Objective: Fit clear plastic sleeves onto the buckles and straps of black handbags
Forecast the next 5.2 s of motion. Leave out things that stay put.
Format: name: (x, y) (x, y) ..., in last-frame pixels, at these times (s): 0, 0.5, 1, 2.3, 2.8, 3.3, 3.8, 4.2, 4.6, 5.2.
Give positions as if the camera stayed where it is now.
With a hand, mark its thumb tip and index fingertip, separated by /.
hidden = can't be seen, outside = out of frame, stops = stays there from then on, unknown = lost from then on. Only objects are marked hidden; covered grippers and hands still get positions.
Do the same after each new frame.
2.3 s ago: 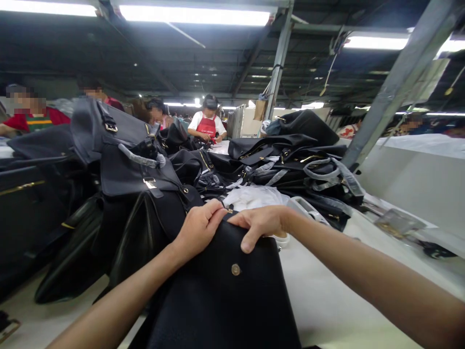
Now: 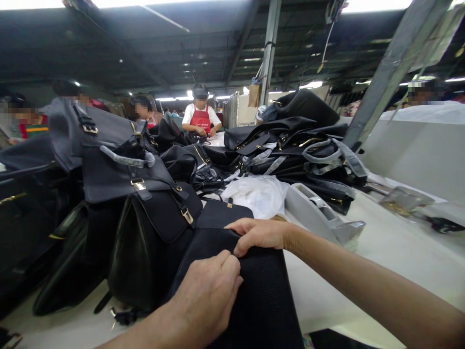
small black leather backpack with gold buckle: (236, 289) (223, 302) (224, 286) (243, 267) (245, 265) (246, 267) (247, 267) (247, 269) (247, 270) (247, 273)
left hand: (234, 274)/(235, 285) outside unknown
right hand: (241, 258)/(222, 252) (240, 250)/(227, 247) (233, 258)/(227, 260) (289, 237)/(292, 236) (289, 240)/(291, 239) (287, 245)/(292, 239) (288, 244)/(292, 237) (288, 248)/(292, 239) (288, 247)/(291, 243) (284, 251)/(284, 256)

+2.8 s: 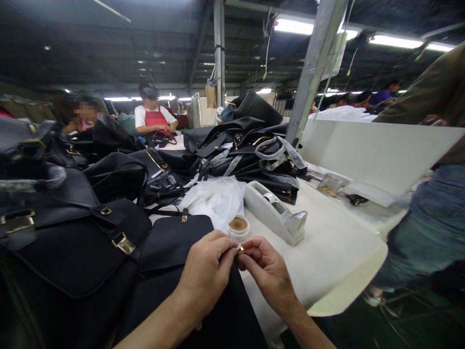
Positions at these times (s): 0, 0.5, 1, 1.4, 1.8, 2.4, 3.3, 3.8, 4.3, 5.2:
small black leather backpack with gold buckle: (187, 305) (190, 307) (190, 308) (190, 310) (191, 311) (189, 317) (192, 323) (192, 324) (190, 307) (187, 346)
left hand: (235, 250)/(245, 255) (234, 250)/(237, 261) (240, 251)/(243, 259) (237, 254)/(238, 265) (234, 252)/(234, 263) (237, 259)/(233, 272) (242, 263)/(238, 275) (237, 252)/(236, 266) (272, 255)/(263, 256) outside
right hand: (238, 255)/(242, 250) (237, 260)/(242, 251) (238, 259)/(243, 248) (239, 264)/(243, 251) (238, 263)/(243, 255) (233, 270)/(236, 274) (242, 271)/(240, 273) (250, 265)/(244, 270) (236, 270)/(232, 273) (219, 298)/(204, 278)

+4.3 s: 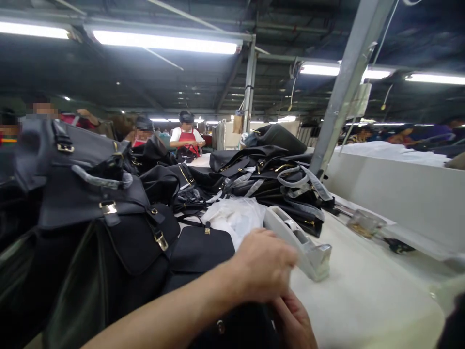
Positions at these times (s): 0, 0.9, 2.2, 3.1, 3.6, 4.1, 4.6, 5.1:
small black leather backpack with gold buckle: (214, 305) (214, 334) outside outside outside stops
left hand: (293, 272)/(285, 274) (205, 345)/outside (196, 308)/(203, 320) outside/(202, 316) outside/(200, 329) outside/(194, 341) outside outside
right hand: (258, 281)/(253, 286) (242, 302)/(229, 280) unknown

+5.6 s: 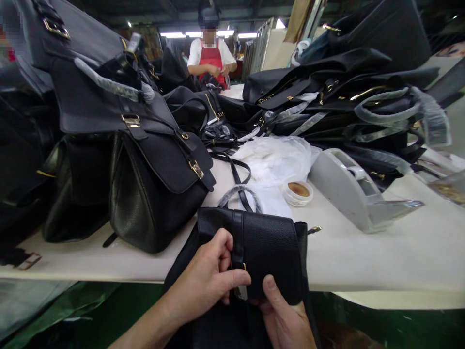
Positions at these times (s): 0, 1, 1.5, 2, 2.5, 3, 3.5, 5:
left hand: (251, 276)/(234, 259) (250, 285)/(235, 262) (249, 285)/(235, 262) (256, 299)/(234, 263) (250, 293)/(236, 264) (236, 286)/(234, 271) (237, 279)/(245, 291) (237, 288)/(241, 307)
right hand: (267, 275)/(256, 259) (265, 272)/(253, 264) (266, 270)/(259, 252) (266, 276)/(262, 253) (269, 274)/(258, 252) (271, 273)/(263, 255) (267, 280)/(256, 270) (262, 287)/(256, 272)

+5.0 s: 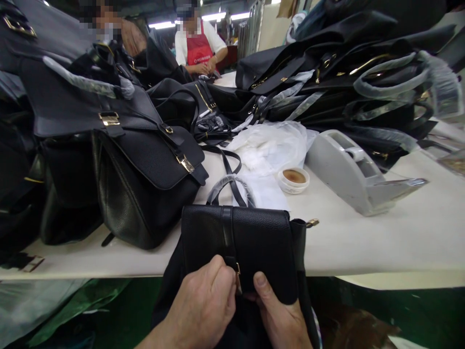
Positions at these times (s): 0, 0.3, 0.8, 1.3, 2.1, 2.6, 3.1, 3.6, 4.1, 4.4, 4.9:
left hand: (227, 280)/(231, 297) (208, 286)/(221, 283) (218, 280)/(229, 283) (211, 286)/(224, 273) (215, 287)/(229, 279) (226, 287)/(230, 279) (225, 278)/(226, 286) (218, 286)/(216, 287) (219, 273)/(222, 289) (221, 277)/(220, 294) (220, 286)/(227, 300)
right hand: (254, 276)/(251, 262) (257, 275)/(253, 261) (253, 278)/(257, 263) (254, 277)/(251, 269) (252, 282)/(251, 266) (254, 278)/(249, 270) (251, 279)/(248, 268) (252, 278)/(248, 267) (252, 280)/(248, 270) (250, 279)/(246, 271) (251, 279)/(248, 273)

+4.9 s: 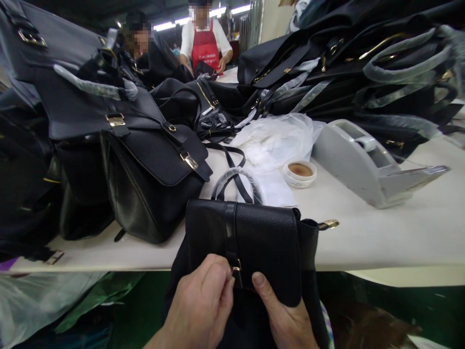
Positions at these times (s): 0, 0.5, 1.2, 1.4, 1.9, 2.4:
left hand: (226, 277)/(233, 290) (231, 278)/(227, 290) (230, 290)/(242, 306) (233, 294)/(239, 315) (243, 317)/(251, 330) (218, 269)/(232, 283)
right hand: (257, 271)/(255, 267) (258, 269)/(251, 263) (259, 270)/(248, 262) (259, 269)/(249, 261) (254, 267)/(246, 273) (256, 273)/(249, 274)

